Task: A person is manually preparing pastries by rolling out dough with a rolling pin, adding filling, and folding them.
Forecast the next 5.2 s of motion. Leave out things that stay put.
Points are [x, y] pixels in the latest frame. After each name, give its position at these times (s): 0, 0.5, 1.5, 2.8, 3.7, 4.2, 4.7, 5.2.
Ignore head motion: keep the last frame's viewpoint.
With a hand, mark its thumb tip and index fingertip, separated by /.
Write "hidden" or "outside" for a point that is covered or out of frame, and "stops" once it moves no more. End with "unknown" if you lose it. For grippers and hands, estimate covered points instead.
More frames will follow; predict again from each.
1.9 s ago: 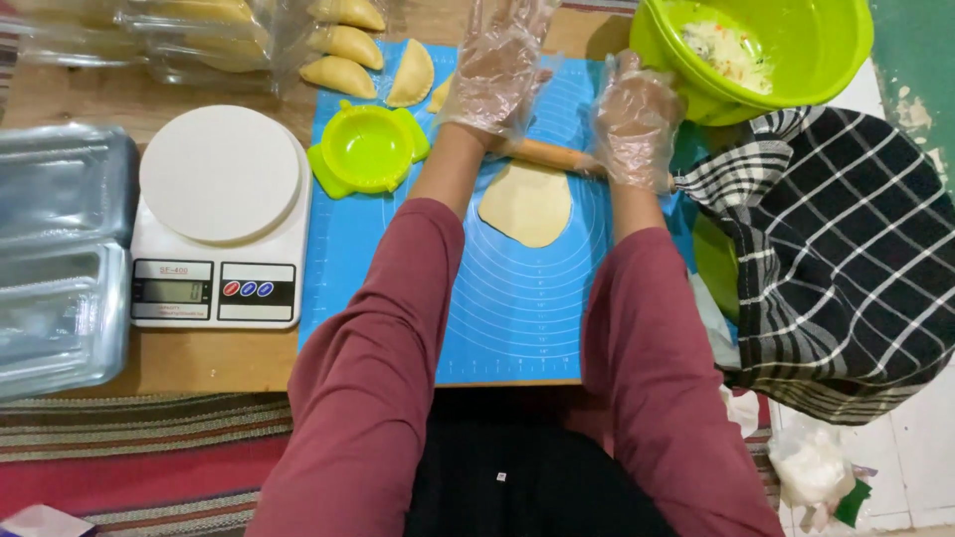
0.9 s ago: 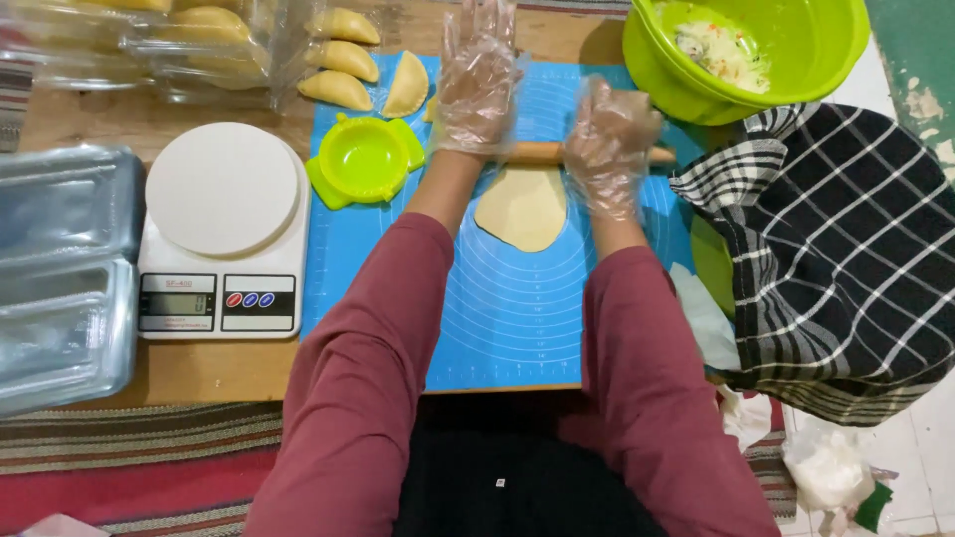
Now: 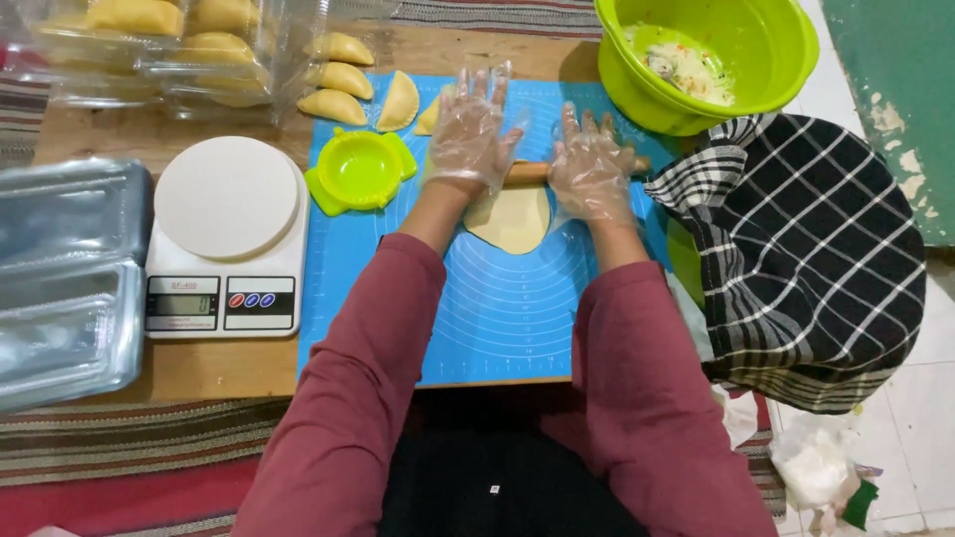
wooden rolling pin: [546, 172] [547, 166] [544, 176] [554, 217] [554, 250] [556, 274] stops
left hand: [519, 127]/[504, 70] [515, 110]/[499, 57] [526, 158]/[504, 106] [520, 198]/[504, 145] [525, 285]/[512, 226] [540, 338]/[516, 267] [490, 133]/[471, 115] [474, 152]/[469, 133]
right hand: [559, 144]/[569, 104] [559, 132]/[566, 96] [544, 163]/[565, 123] [553, 204]/[554, 164] [563, 270]/[549, 232] [560, 243]/[563, 221] [540, 170]/[540, 164] [541, 173]/[540, 163]

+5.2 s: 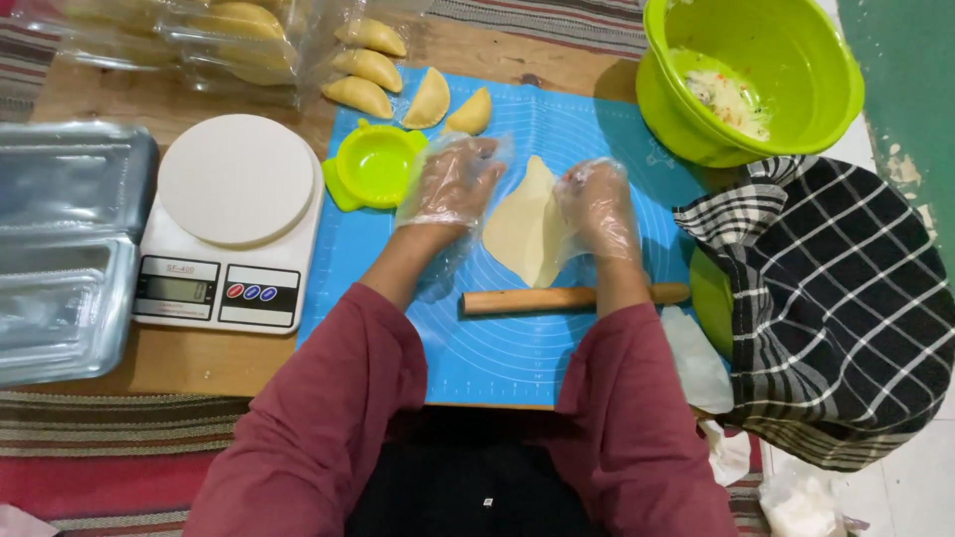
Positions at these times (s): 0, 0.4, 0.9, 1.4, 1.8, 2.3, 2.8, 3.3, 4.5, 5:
wooden rolling pin: [575, 298] [575, 298] [575, 298] [575, 298] [575, 298] [575, 298] [575, 298] [575, 298] [574, 300] [539, 189]
flat dough sheet: [527, 227] [526, 228] [527, 228] [532, 226] [543, 228] [519, 209] [509, 209] [531, 178] [517, 225] [517, 225]
left hand: [500, 167]/[496, 146] [509, 170]/[509, 149] [508, 169]/[509, 148] [517, 176]/[517, 165] [577, 229]/[544, 202] [547, 202]/[550, 150] [525, 179]/[523, 162] [510, 178]/[532, 162] [475, 186]/[477, 183] [516, 175]/[508, 127]
right hand: [562, 193]/[562, 183] [556, 189]/[558, 181] [555, 189]/[558, 186] [565, 180]/[564, 174] [572, 172]/[573, 156] [562, 187]/[565, 138] [564, 219]/[595, 134] [573, 168]/[572, 168] [546, 316]/[560, 284] [510, 207]/[523, 169]

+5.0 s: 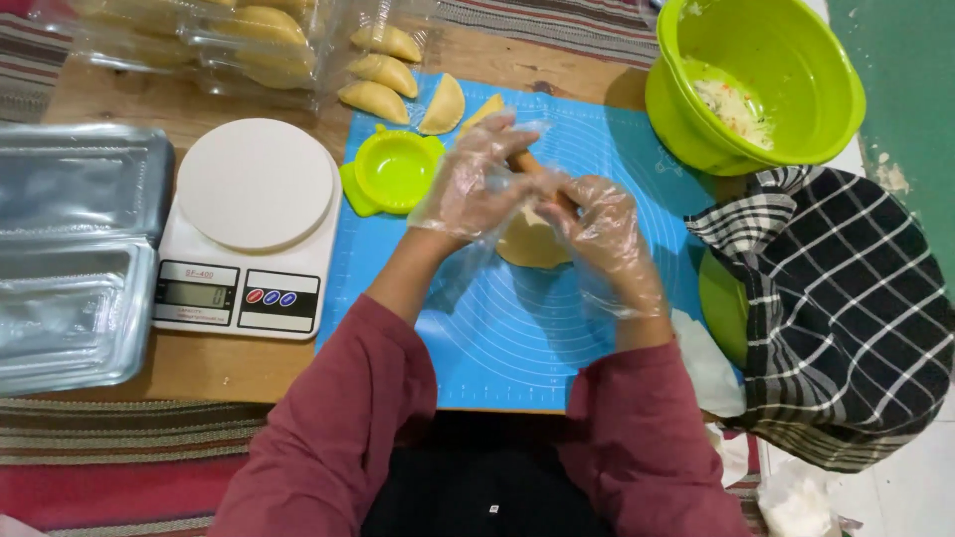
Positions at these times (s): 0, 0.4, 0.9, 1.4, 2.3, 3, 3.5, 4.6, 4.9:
wooden rolling pin: [564, 197] [551, 237] [567, 244] [574, 241] [580, 225] [588, 218] [563, 260] [599, 222] [606, 217]
left hand: [543, 183]/[535, 135] [512, 166]/[511, 154] [540, 199]/[556, 170] [563, 182]/[568, 147] [573, 157]/[570, 119] [554, 174]/[580, 100] [552, 192]/[564, 143] [632, 136]/[630, 85] [649, 112]/[643, 60]
right hand: [536, 214]/[550, 177] [561, 271]/[565, 249] [571, 272]/[580, 264] [582, 257]/[590, 254] [606, 238]/[599, 235] [591, 251]/[611, 229] [568, 286]/[578, 255] [620, 231]/[620, 258] [623, 246]/[633, 236]

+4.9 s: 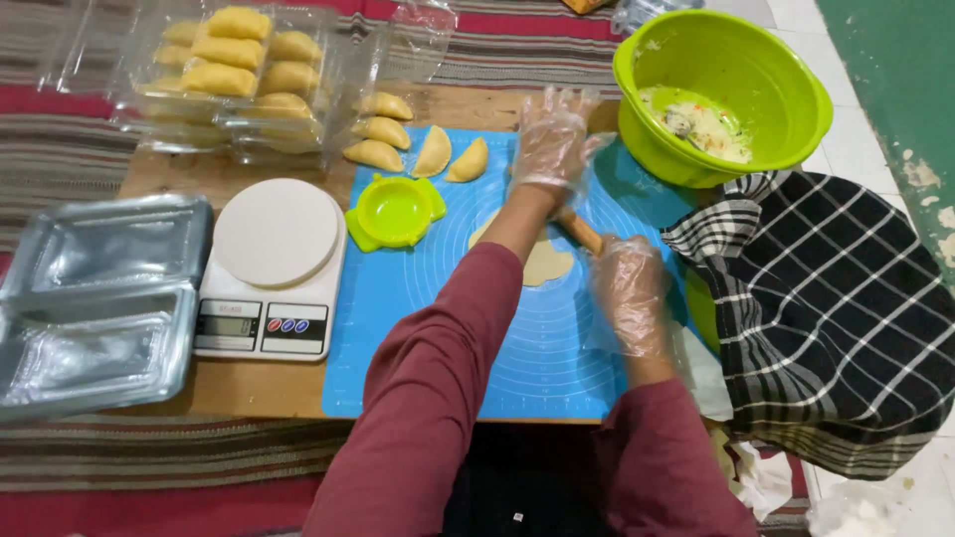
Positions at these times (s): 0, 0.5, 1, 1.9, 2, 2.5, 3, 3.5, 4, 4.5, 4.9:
wooden rolling pin: [579, 230] [543, 245] [522, 236] [499, 221] [496, 217] [480, 205] [486, 196] [488, 199] [518, 214] [530, 248] [527, 262]
left hand: [603, 134]/[592, 91] [501, 234]/[511, 194] [512, 246]/[491, 196] [505, 219]/[447, 151] [500, 217]/[444, 148] [489, 199]/[428, 138] [472, 198]/[439, 150] [431, 224]/[434, 215] [494, 258]/[463, 233] [491, 259]/[467, 239] [494, 234]/[500, 187]
right hand: [598, 255]/[608, 246] [571, 255]/[559, 223] [524, 212]/[527, 186] [511, 150]/[520, 111] [506, 143]/[518, 105] [478, 118]/[488, 79] [572, 114]/[556, 126] [559, 259]/[565, 269] [546, 206]/[535, 182] [566, 217]/[583, 231] [559, 238]/[574, 259]

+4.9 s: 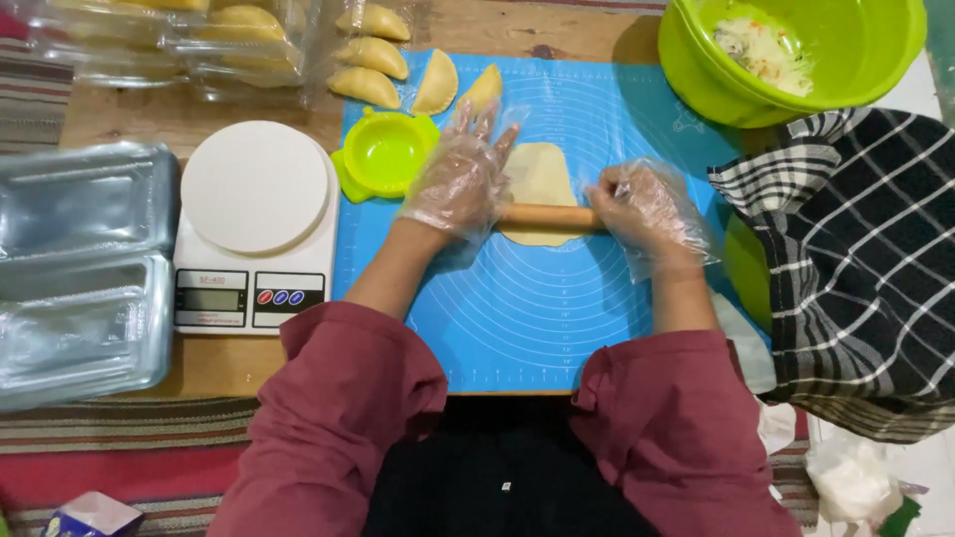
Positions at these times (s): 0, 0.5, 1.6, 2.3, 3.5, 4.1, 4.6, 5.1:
wooden rolling pin: [552, 218] [554, 236] [564, 267] [641, 158] [647, 170] stops
flat dough sheet: [537, 192] [537, 192] [537, 192] [537, 192] [527, 199] [533, 201] [534, 212] [532, 203]
green dumpling mold: [385, 154] [385, 154] [385, 154] [390, 146] [401, 167] [452, 275] [448, 263] [448, 263]
left hand: [513, 183]/[521, 125] [505, 211]/[511, 159] [525, 268]/[516, 215] [455, 154]/[437, 139] [415, 203]/[412, 197] [523, 251]/[512, 245] [571, 146]/[580, 152] [532, 127]/[525, 128]
right hand: [591, 191]/[609, 215] [596, 209]/[608, 226] [588, 276]/[598, 256] [643, 197]/[661, 171] [579, 207]/[586, 181] [587, 198]/[596, 172] [584, 194]/[594, 164] [594, 192]/[610, 161]

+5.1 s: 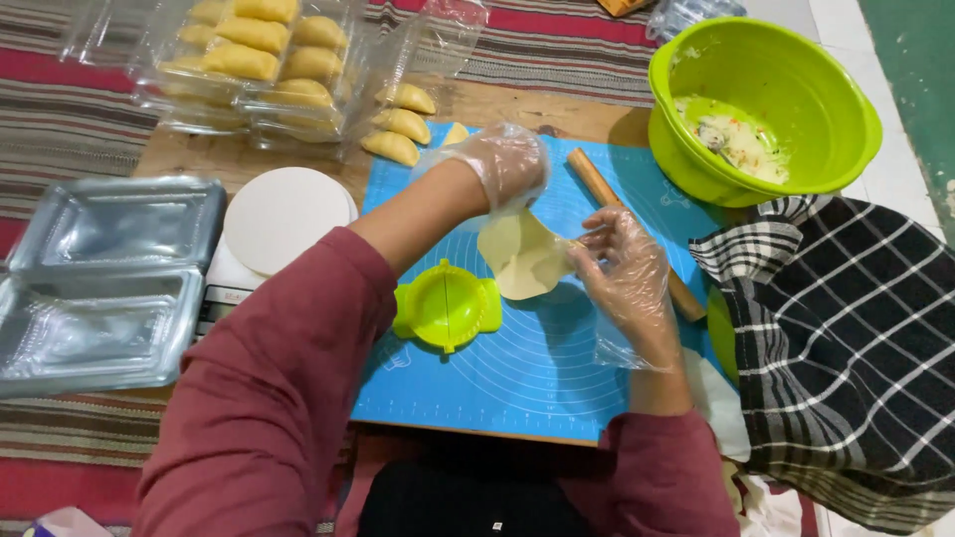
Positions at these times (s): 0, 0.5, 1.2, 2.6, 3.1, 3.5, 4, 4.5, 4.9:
flat dough sheet: [522, 254] [492, 253] [440, 311] [448, 301] [448, 300] [442, 296] [437, 293] [441, 328] [542, 294]
left hand: [530, 193]/[524, 192] [437, 218]/[435, 235] [391, 268]/[399, 257] [396, 272]/[410, 269] [417, 265]/[419, 268] [411, 257]/[412, 258] [403, 258]/[408, 251] [457, 284]/[474, 276] [531, 319]/[554, 262]
right hand: [574, 245]/[589, 221] [545, 256]/[573, 242] [474, 272]/[481, 249] [475, 292]/[486, 266] [466, 291]/[476, 279] [469, 288]/[474, 277] [467, 288]/[467, 273] [457, 338]/[454, 251] [575, 271]/[571, 250]

